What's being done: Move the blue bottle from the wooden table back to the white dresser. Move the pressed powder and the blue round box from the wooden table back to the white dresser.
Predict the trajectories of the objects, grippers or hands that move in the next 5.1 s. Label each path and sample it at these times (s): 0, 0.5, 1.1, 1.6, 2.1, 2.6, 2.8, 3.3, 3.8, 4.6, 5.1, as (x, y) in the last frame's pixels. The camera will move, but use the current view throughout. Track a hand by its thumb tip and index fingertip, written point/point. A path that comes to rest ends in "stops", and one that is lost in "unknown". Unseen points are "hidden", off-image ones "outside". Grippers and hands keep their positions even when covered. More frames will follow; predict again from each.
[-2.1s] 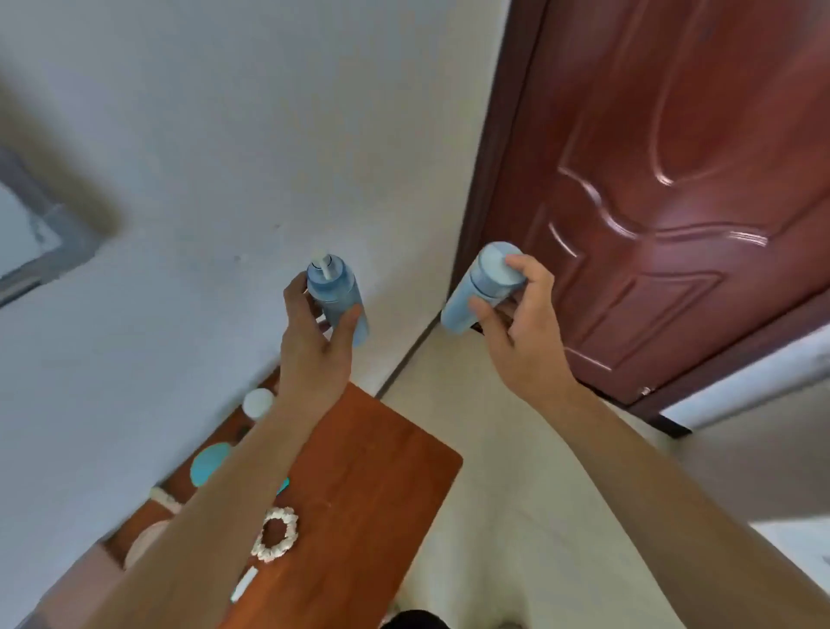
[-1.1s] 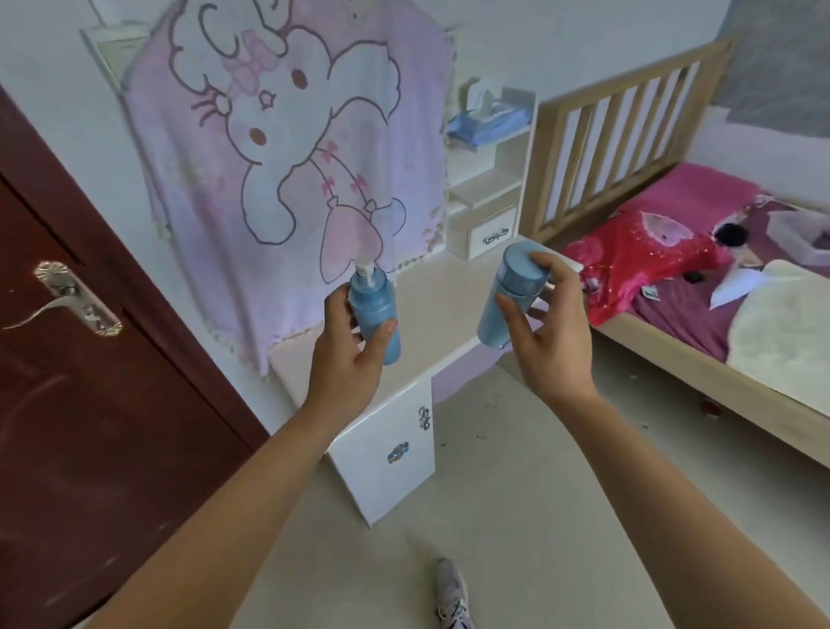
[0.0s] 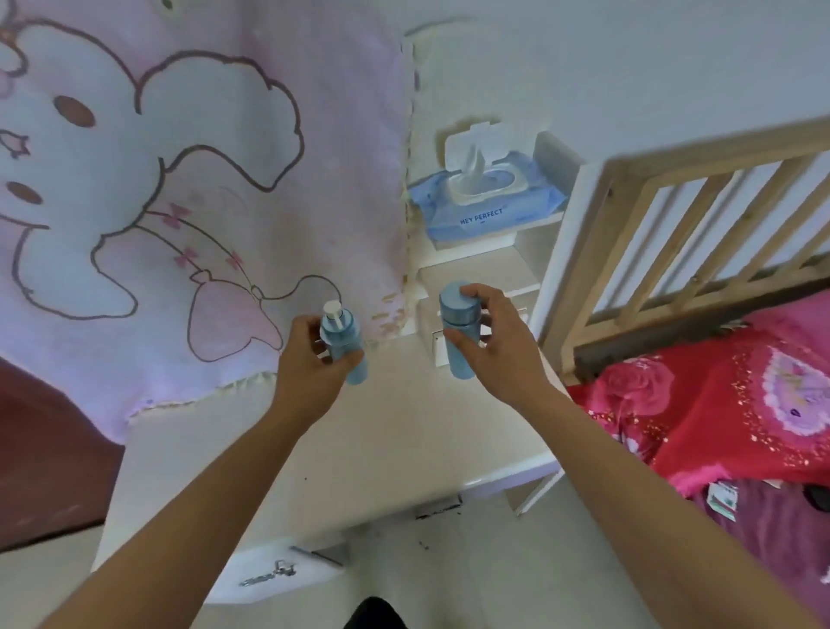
blue pump bottle: (342, 341) (358, 335) (379, 335) stops
blue bottle with wide flat cap: (460, 327) (405, 322) (412, 326) stops
left hand: (359, 349)/(335, 326) (367, 341)/(351, 324) (382, 342)/(374, 323) (344, 344)/(325, 335) (193, 533)/(138, 529) unknown
right hand: (449, 329)/(466, 291) (393, 323)/(404, 297) (400, 331)/(410, 310) (404, 337)/(413, 299) (305, 425)/(301, 385) unknown

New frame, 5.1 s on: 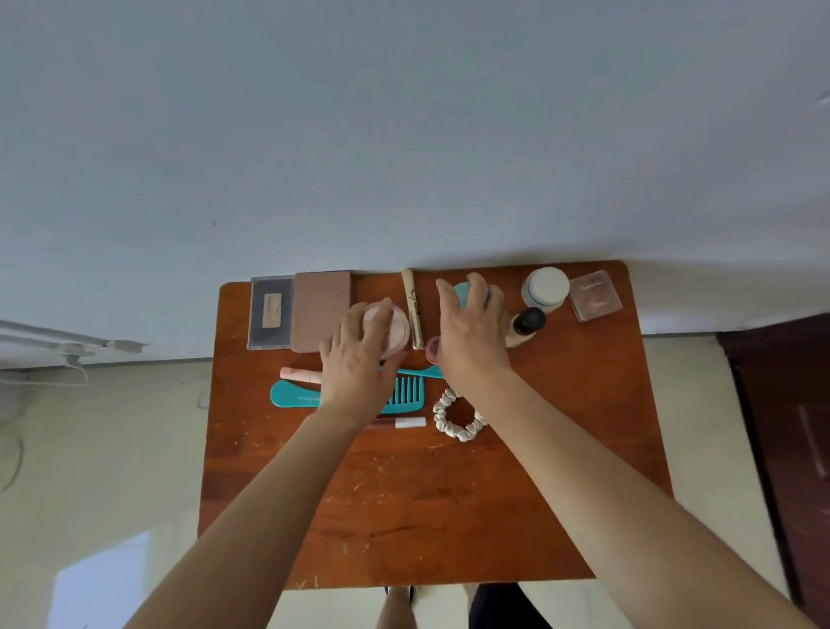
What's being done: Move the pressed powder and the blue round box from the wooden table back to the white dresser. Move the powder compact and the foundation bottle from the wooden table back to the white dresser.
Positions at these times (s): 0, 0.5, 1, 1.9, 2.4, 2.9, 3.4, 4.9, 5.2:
round peach pressed powder case: (388, 328) (328, 316) hidden hidden hidden hidden hidden hidden hidden
teal blue round box: (467, 297) (484, 325) outside hidden hidden hidden hidden hidden hidden
left hand: (402, 350)/(387, 302) (362, 349)/(325, 261) outside unknown
right hand: (440, 342)/(448, 277) (454, 344)/(477, 268) outside unknown

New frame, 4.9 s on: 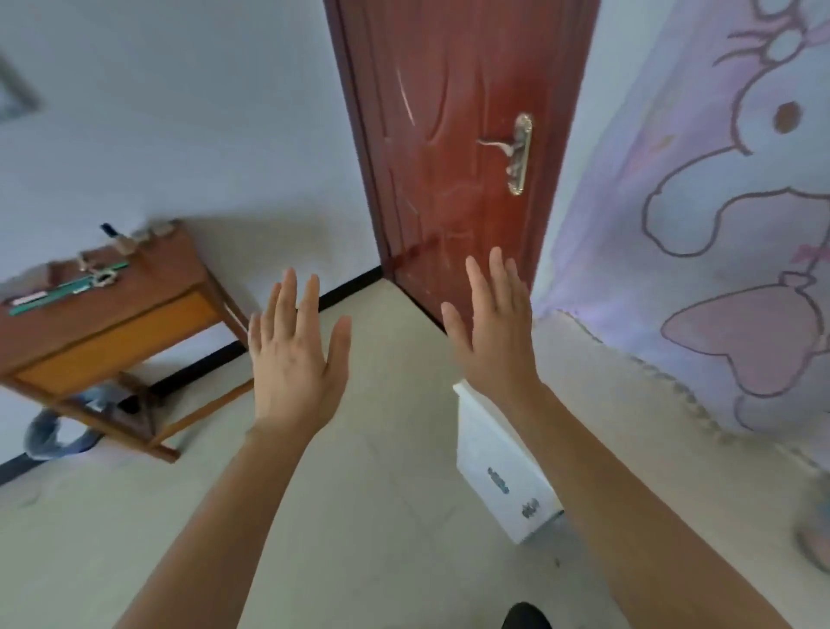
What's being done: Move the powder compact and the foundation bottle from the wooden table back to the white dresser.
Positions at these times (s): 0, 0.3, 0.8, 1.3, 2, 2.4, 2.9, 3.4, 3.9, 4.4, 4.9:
rectangular pinkish-brown powder compact: (65, 271) (65, 271) (65, 271) (65, 271) (65, 271) (38, 280) (59, 277) (35, 220) (109, 175) (210, 258) (426, 369)
foundation bottle with black cap: (119, 239) (119, 239) (119, 239) (119, 239) (119, 239) (119, 239) (117, 237) (91, 205) (131, 194) (196, 360) (454, 551)
left hand: (341, 318)/(311, 279) (1, 357)/outside outside outside outside (49, 272)/(25, 261) (67, 271)/(50, 261) (41, 225)/(22, 205) (93, 188)/(96, 160) (178, 288)/(203, 241) (399, 410)/(429, 348)
right hand: (450, 305)/(472, 263) (161, 313)/(181, 264) (75, 260)/(81, 226) (32, 215)/(26, 184) (68, 230)/(75, 203) (99, 248)/(99, 220) (111, 247)/(104, 232) (86, 213)/(82, 187) (122, 198)/(121, 165) (193, 366)/(183, 325) (440, 545)/(491, 536)

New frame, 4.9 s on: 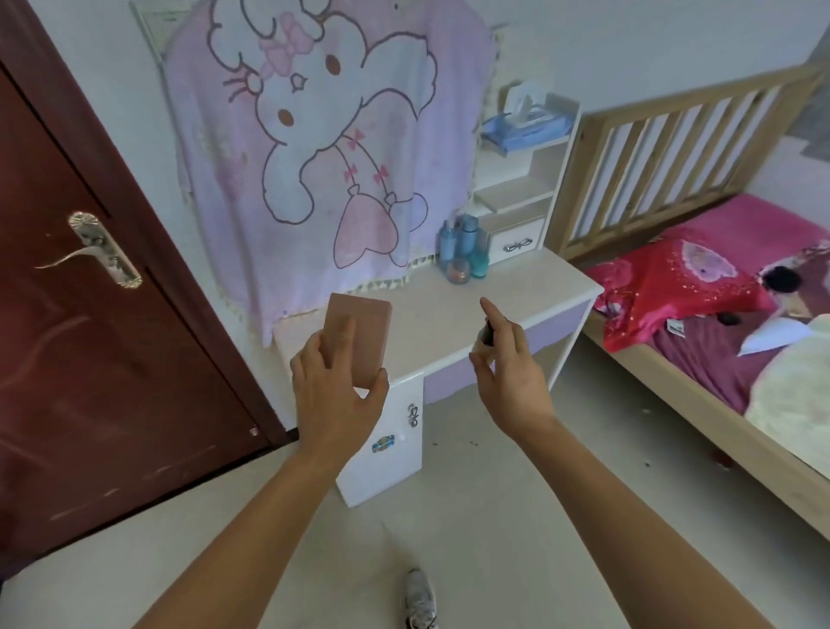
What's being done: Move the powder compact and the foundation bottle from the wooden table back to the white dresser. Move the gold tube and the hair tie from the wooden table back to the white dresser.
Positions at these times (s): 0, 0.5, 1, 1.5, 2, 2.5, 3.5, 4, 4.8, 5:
rectangular pinkish-brown powder compact: (355, 338) (397, 241) (388, 262) (403, 290) (421, 284) stops
foundation bottle with black cap: (485, 341) (489, 240) (442, 249) (432, 257) stops
left hand: (380, 371)/(347, 320) (414, 255)/(391, 223) (407, 268)/(381, 253) (422, 291)/(399, 284) (427, 300)/(418, 283) (410, 281)/(394, 275) unknown
right hand: (480, 354)/(486, 302) (482, 250)/(488, 210) (440, 253)/(433, 232) (432, 258)/(428, 250) (446, 268)/(434, 246) (446, 255)/(440, 239) outside unknown

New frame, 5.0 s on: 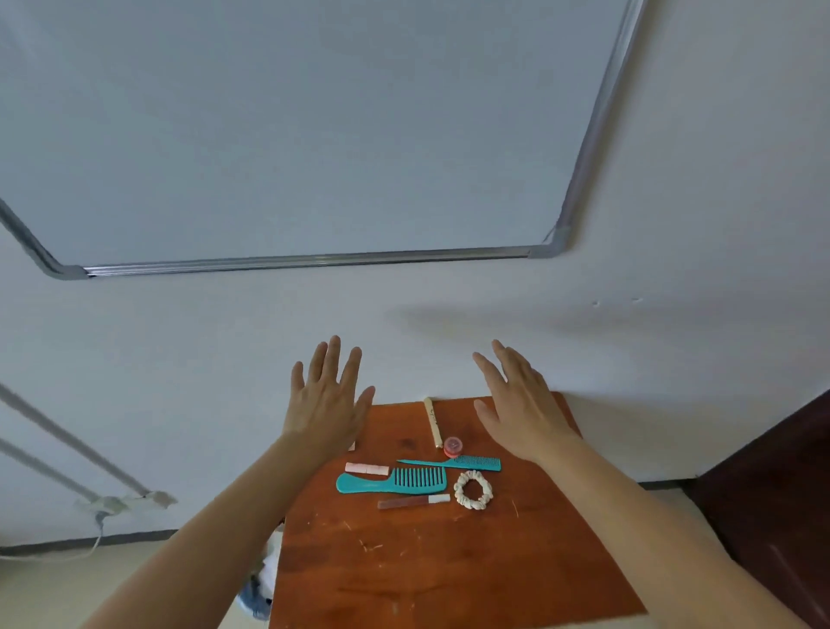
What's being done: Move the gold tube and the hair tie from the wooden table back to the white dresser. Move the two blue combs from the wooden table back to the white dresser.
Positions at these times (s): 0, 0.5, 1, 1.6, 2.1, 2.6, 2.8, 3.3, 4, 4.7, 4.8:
slim brown tube with pale gold cap: (414, 501) (414, 501) (432, 500) (747, 577) hidden hidden hidden hidden hidden hidden hidden
cream scrunchie hair tie: (473, 490) (473, 490) (483, 510) outside hidden hidden hidden hidden hidden hidden hidden
left hand: (374, 386)/(356, 342) (423, 519)/(421, 479) (416, 530)/(436, 486) (661, 571)/(732, 573) unknown
right hand: (478, 394)/(480, 346) (468, 512)/(463, 468) (494, 524)/(487, 513) outside unknown

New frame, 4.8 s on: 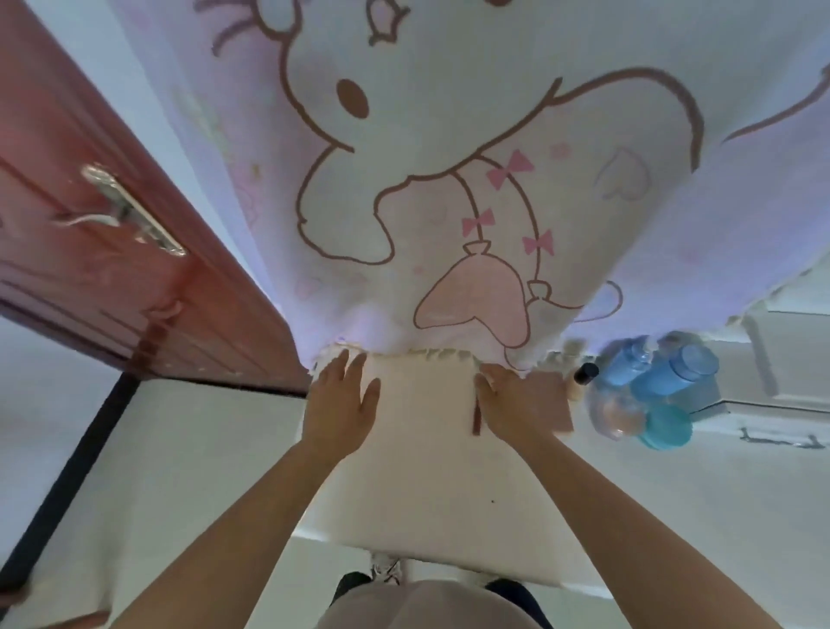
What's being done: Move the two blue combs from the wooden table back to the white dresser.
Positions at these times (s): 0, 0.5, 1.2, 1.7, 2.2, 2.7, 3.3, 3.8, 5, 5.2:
teal wide-tooth comb: outside outside outside outside outside outside outside outside (103, 608) (234, 493)
teal rat-tail comb: outside outside outside outside outside outside outside outside outside (365, 569)
left hand: (376, 380)/(361, 364) outside outside outside outside outside outside outside outside/(88, 603) (201, 511)/(226, 485)
right hand: (480, 373)/(475, 374) (169, 506)/(173, 460) outside outside outside outside outside outside outside outside/(371, 597)

